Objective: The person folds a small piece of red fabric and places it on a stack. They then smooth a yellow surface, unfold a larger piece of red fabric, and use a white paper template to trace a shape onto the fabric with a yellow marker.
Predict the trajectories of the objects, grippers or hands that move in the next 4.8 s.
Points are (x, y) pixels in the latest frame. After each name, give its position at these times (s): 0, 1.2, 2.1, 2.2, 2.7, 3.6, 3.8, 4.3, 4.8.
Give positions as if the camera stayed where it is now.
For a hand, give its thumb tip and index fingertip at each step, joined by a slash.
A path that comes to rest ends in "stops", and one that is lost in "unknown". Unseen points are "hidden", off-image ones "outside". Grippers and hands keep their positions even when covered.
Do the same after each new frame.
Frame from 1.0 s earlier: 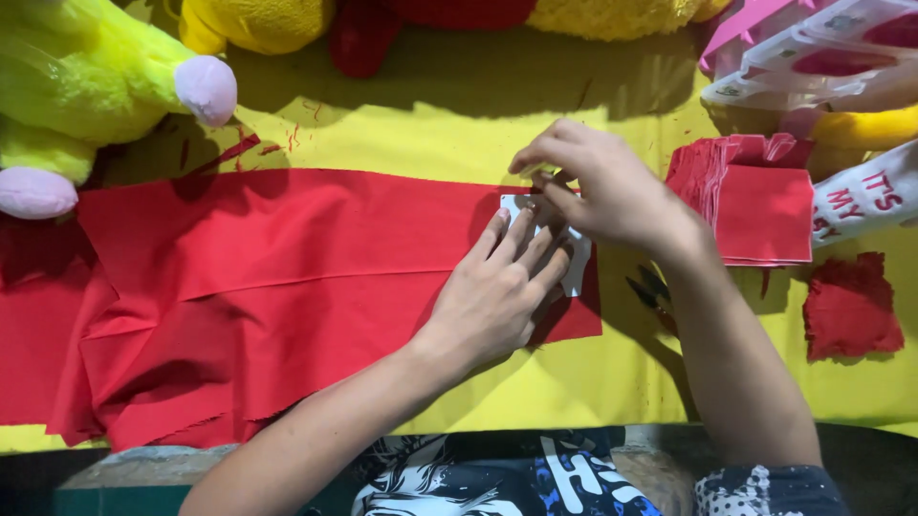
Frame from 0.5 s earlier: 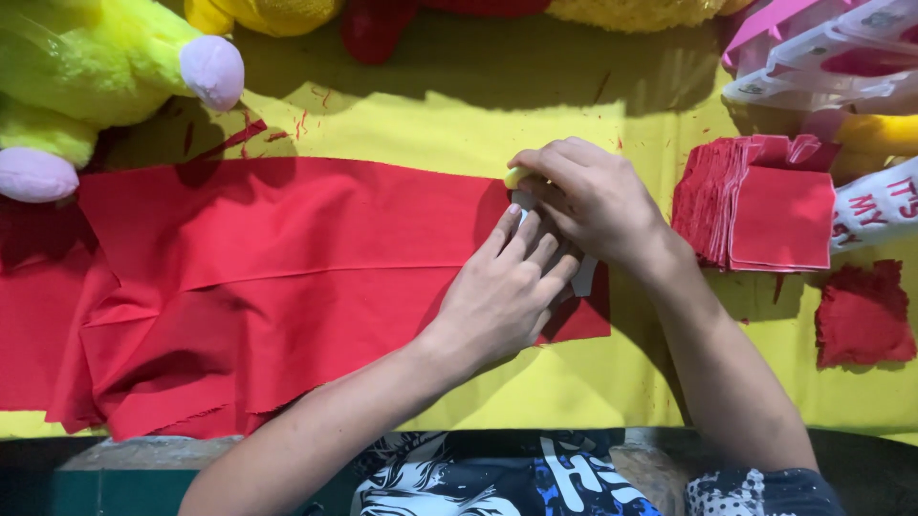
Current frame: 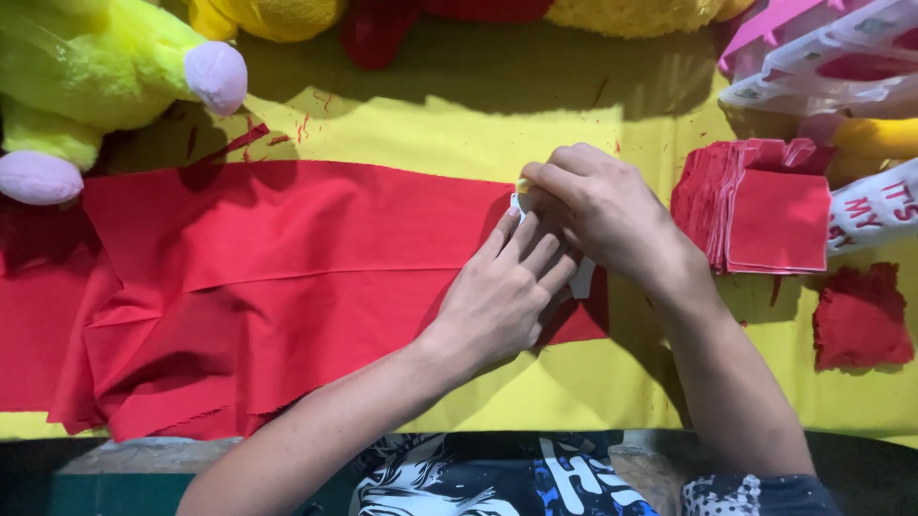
yellow tailor's chalk marker: (522, 185) (503, 188) (576, 186) (582, 187) (593, 189) (598, 189) (612, 176) (607, 185) (604, 186)
left hand: (542, 297)/(566, 258) (545, 300)/(559, 269) (580, 294)/(585, 234) (583, 291)/(586, 232) (581, 289)/(592, 223) (576, 287)/(587, 228) (552, 270)/(587, 227) stops
right hand: (536, 196)/(525, 185) (517, 192)/(500, 181) (592, 194)/(584, 199) (602, 194)/(595, 201) (608, 203)/(600, 202) (634, 205)/(610, 205) (627, 193)/(615, 171) (614, 200)/(606, 186) (613, 201)/(605, 186)

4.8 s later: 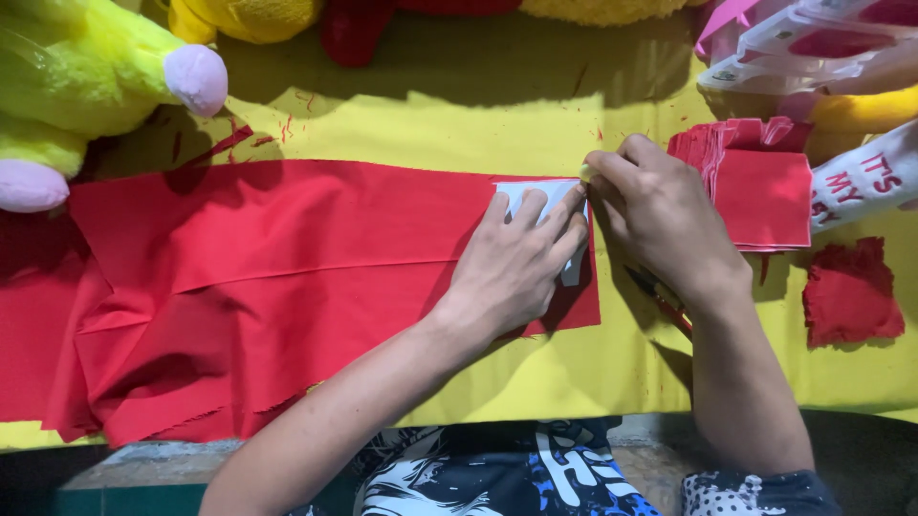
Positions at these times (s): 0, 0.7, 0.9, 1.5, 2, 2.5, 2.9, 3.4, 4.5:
yellow tailor's chalk marker: (588, 172) (599, 173) (596, 171) (592, 204) (590, 195) (591, 231) (599, 209) (605, 235) (604, 245)
left hand: (538, 264)/(578, 217) (543, 261)/(578, 213) (544, 261)/(581, 210) (539, 257)/(578, 211) (540, 256)/(577, 213) (554, 252)/(575, 214) (548, 256)/(581, 226) (540, 253)/(578, 236) (544, 250)/(578, 235)
right hand: (598, 186)/(589, 172) (597, 184)/(606, 152) (596, 181)/(602, 152) (593, 216)/(596, 189) (592, 198)/(592, 172) (596, 242)/(593, 221) (596, 220)/(592, 197) (605, 239)/(610, 215) (600, 244)/(602, 232)

